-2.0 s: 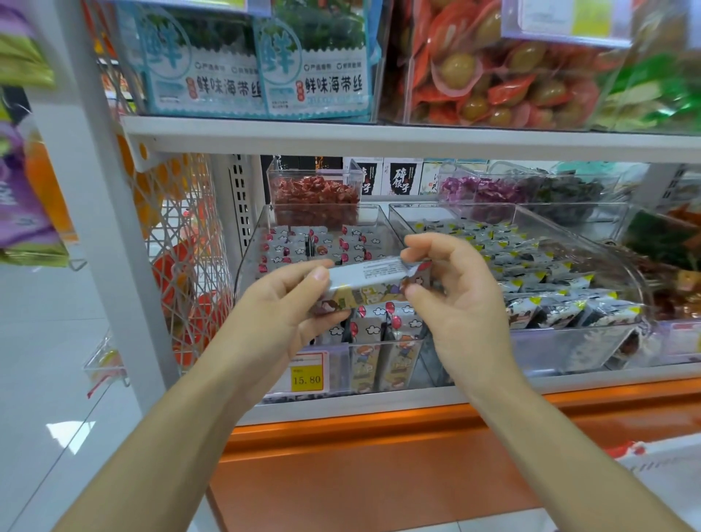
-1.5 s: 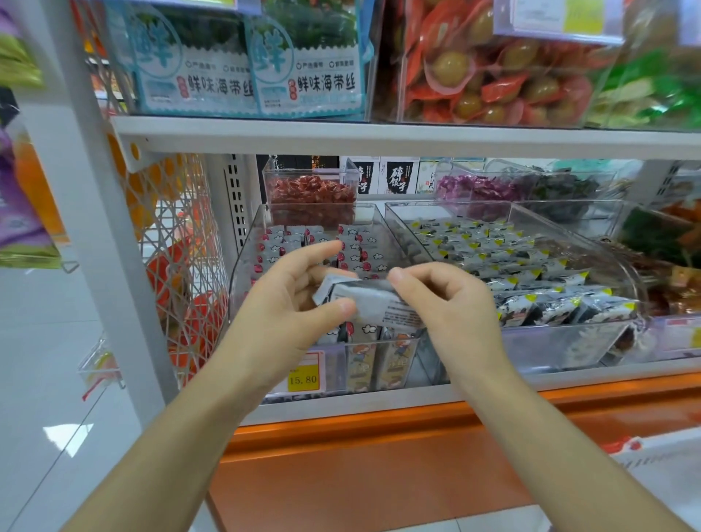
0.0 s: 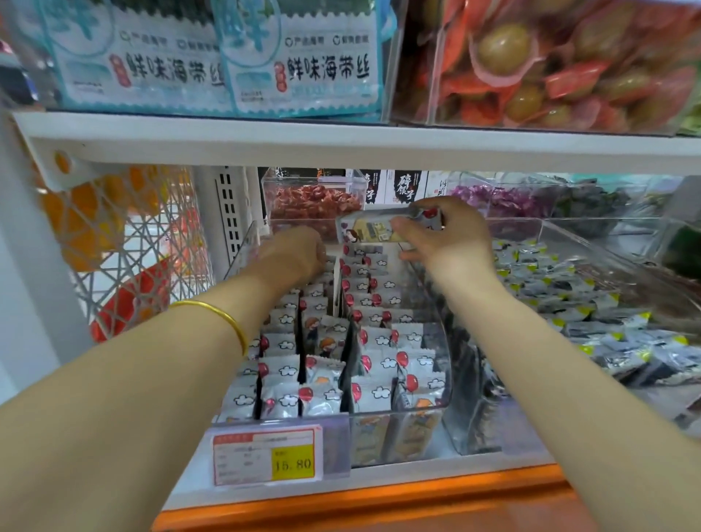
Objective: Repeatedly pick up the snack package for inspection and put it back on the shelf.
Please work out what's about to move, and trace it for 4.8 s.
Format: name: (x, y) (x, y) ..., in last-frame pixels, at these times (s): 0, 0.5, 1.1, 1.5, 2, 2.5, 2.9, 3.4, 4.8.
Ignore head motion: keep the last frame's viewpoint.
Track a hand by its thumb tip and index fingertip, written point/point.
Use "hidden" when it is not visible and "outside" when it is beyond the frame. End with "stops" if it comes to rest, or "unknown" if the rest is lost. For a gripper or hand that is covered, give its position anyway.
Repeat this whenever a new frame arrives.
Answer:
silver cartoon snack packet: (386, 225) (371, 222) (317, 229) (318, 248) hidden hidden hidden hidden hidden
left hand: (321, 265)/(318, 270) (328, 272)/(324, 270) (305, 271)/(315, 269) (307, 277)/(317, 275) (310, 284)/(316, 283) (304, 295)/(304, 305) (282, 285)/(289, 275) (304, 300)/(291, 287) (274, 295)/(256, 257)
right hand: (393, 209)/(409, 202) (375, 209)/(384, 205) (311, 230)/(316, 215) (312, 244)/(317, 227) (334, 249)/(322, 252) (308, 322)/(318, 320) (322, 263)/(325, 265) (302, 283)/(313, 285) (404, 288)/(398, 293)

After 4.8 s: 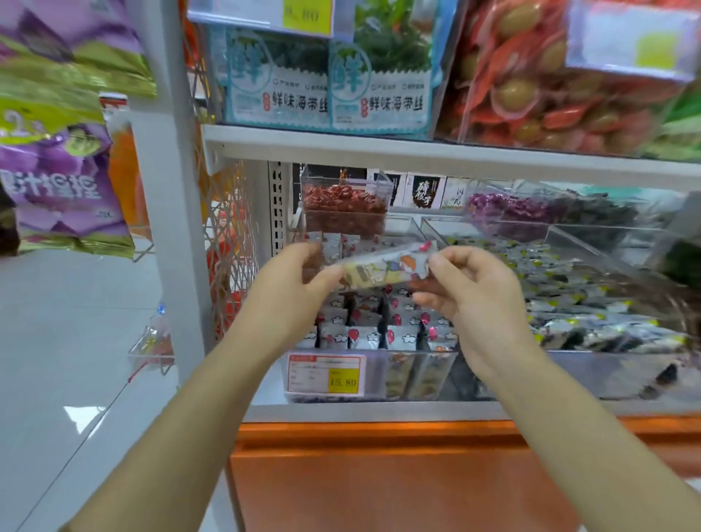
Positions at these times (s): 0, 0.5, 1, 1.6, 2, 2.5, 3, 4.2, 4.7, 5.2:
silver cartoon snack packet: (383, 268) (409, 279) (397, 277) (398, 284) (412, 294) (405, 305) (409, 295) (376, 207) (351, 227) hidden
left hand: (338, 257)/(322, 232) (360, 271)/(380, 289) (344, 264)/(356, 270) (359, 283)/(365, 246) (380, 289)/(396, 252) (378, 277)/(370, 298) (392, 292)/(384, 254) (361, 258)/(351, 260) (357, 259)/(350, 258) (371, 265)/(379, 263)
right hand: (432, 258)/(428, 261) (460, 261)/(454, 279) (449, 281)/(444, 273) (437, 281)/(431, 260) (448, 275)/(444, 293) (434, 279)/(430, 298) (449, 265)/(442, 283) (379, 200)/(383, 196) (347, 221)/(349, 214) (364, 219)/(354, 212)

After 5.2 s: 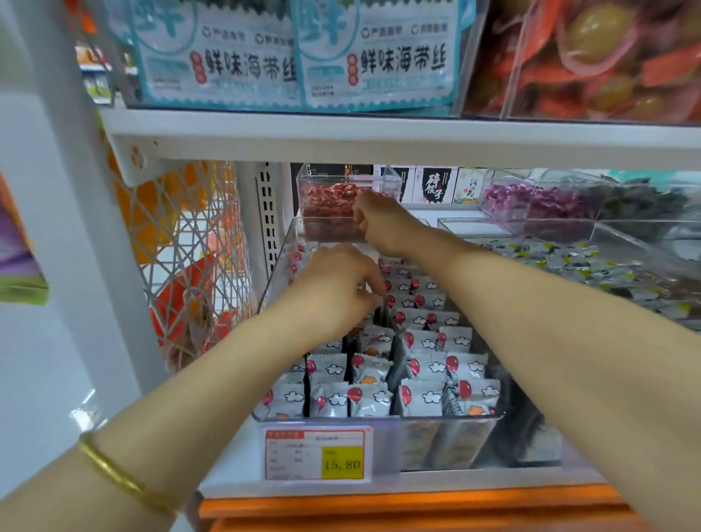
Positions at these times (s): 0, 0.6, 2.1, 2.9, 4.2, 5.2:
silver cartoon snack packet: (419, 424) (419, 424) (453, 362) (435, 352) (428, 399) (497, 350)
left hand: (377, 288)/(387, 284) (350, 314)/(357, 318) (395, 365)/(419, 365) (390, 343)/(402, 303) (389, 361)/(392, 405) (420, 384)/(408, 375)
right hand: (368, 226)/(356, 218) (460, 265)/(451, 260) (530, 326)/(522, 351) (494, 358)/(497, 337) (486, 361)/(475, 389) (542, 315)/(546, 300)

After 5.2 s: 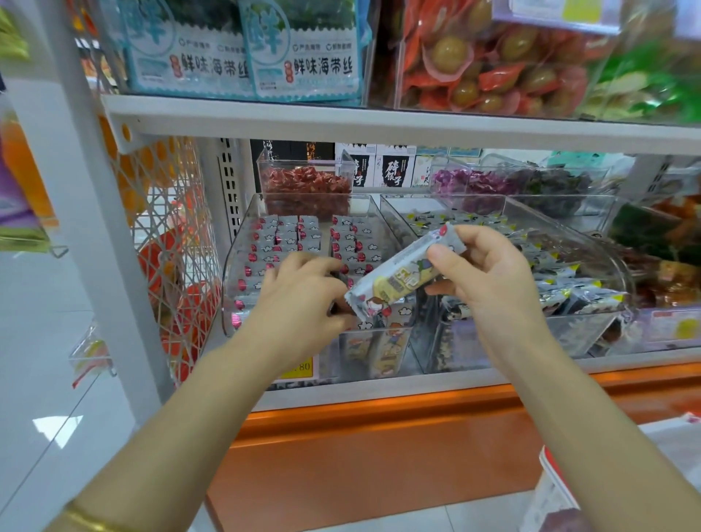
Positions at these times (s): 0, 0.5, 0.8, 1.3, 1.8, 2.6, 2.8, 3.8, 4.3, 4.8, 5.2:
silver cartoon snack packet: (403, 274) (359, 321) (353, 342) stops
silver cartoon snack packet: hidden hidden hidden (356, 273) (382, 254) (362, 257) (364, 258) (382, 278) (374, 286) (407, 248) (400, 259)
left hand: (355, 309)/(348, 306) (341, 280)/(346, 282) (329, 269)/(336, 272) (319, 256)/(331, 256) (326, 252)/(342, 248) (313, 263)/(317, 247) (326, 265)/(330, 241) (356, 280)/(361, 233) (346, 259)/(350, 279) (340, 251)/(349, 245) (352, 296)/(348, 299)
right hand: (430, 247)/(432, 236) (354, 292)/(354, 281) (369, 272)/(342, 273) (357, 236)/(360, 244) (425, 227)/(416, 234) (414, 246)/(408, 240) (410, 249)/(406, 244) (407, 251)/(413, 273) (396, 256)/(399, 275) (429, 235)/(429, 230) (414, 238)/(426, 230)

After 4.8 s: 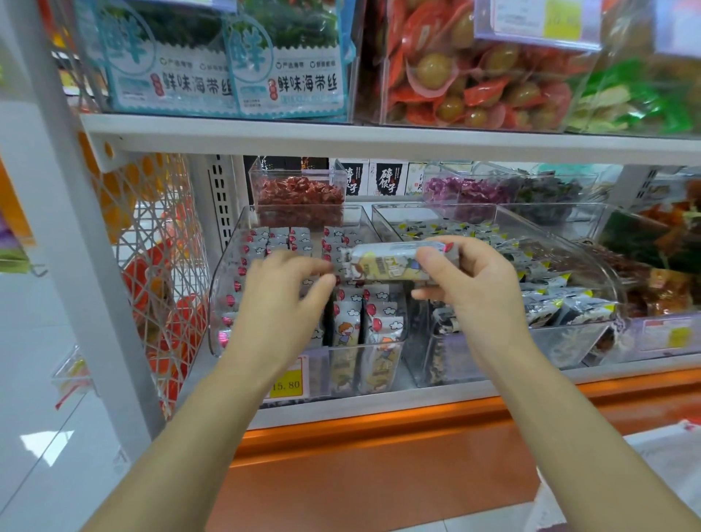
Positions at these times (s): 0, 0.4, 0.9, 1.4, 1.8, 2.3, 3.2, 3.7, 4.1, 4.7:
silver cartoon snack packet: (396, 262) (390, 273) (350, 299) hidden hidden hidden hidden hidden hidden hidden
silver cartoon snack packet: hidden hidden hidden hidden hidden (354, 262) (339, 270) (352, 272) (356, 274) (364, 287)
left hand: (329, 266)/(338, 259) (343, 311)/(338, 313) (345, 325)/(335, 325) (326, 310)/(318, 306) (308, 292)/(315, 294) (299, 281)/(312, 272) (276, 260)/(286, 288) (294, 279)/(302, 282) (310, 271)/(309, 260) (325, 275)/(331, 262)
right hand: (418, 249)/(418, 244) (404, 252)/(416, 243) (325, 298)/(336, 268) (349, 284)/(344, 302) (344, 282)/(347, 280) (382, 225)/(383, 230) (389, 257)/(384, 264) (400, 249)/(402, 264) (388, 279)/(388, 252) (390, 257)/(397, 283)

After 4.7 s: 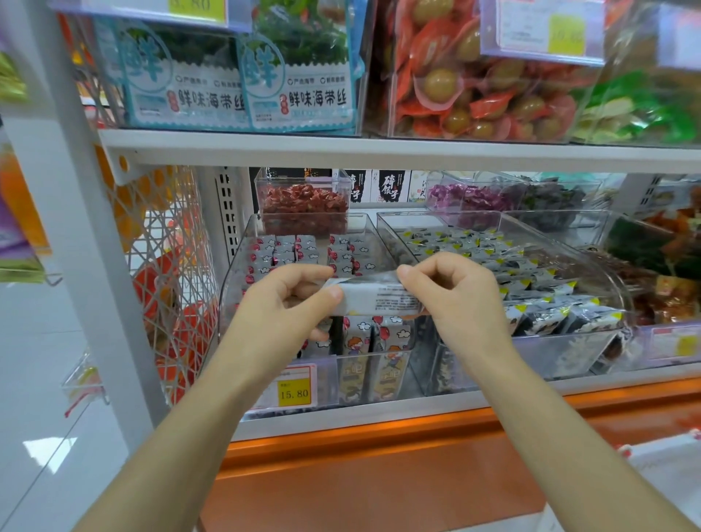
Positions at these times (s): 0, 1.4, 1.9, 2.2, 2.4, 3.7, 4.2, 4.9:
silver cartoon snack packet: (372, 296) (388, 264) (354, 305) hidden hidden hidden hidden hidden
left hand: (333, 284)/(339, 271) (364, 324)/(357, 323) (356, 322)/(356, 320) (348, 316)/(352, 326) (337, 309)/(342, 317) (315, 268)/(320, 270) (305, 272)/(307, 254) (324, 280)/(328, 263)
right hand: (398, 266)/(405, 291) (392, 249)/(410, 236) (348, 290)/(338, 283) (372, 272)/(338, 269) (363, 259)/(342, 257) (413, 255)/(408, 267) (403, 273)/(399, 270) (403, 263)/(410, 274)

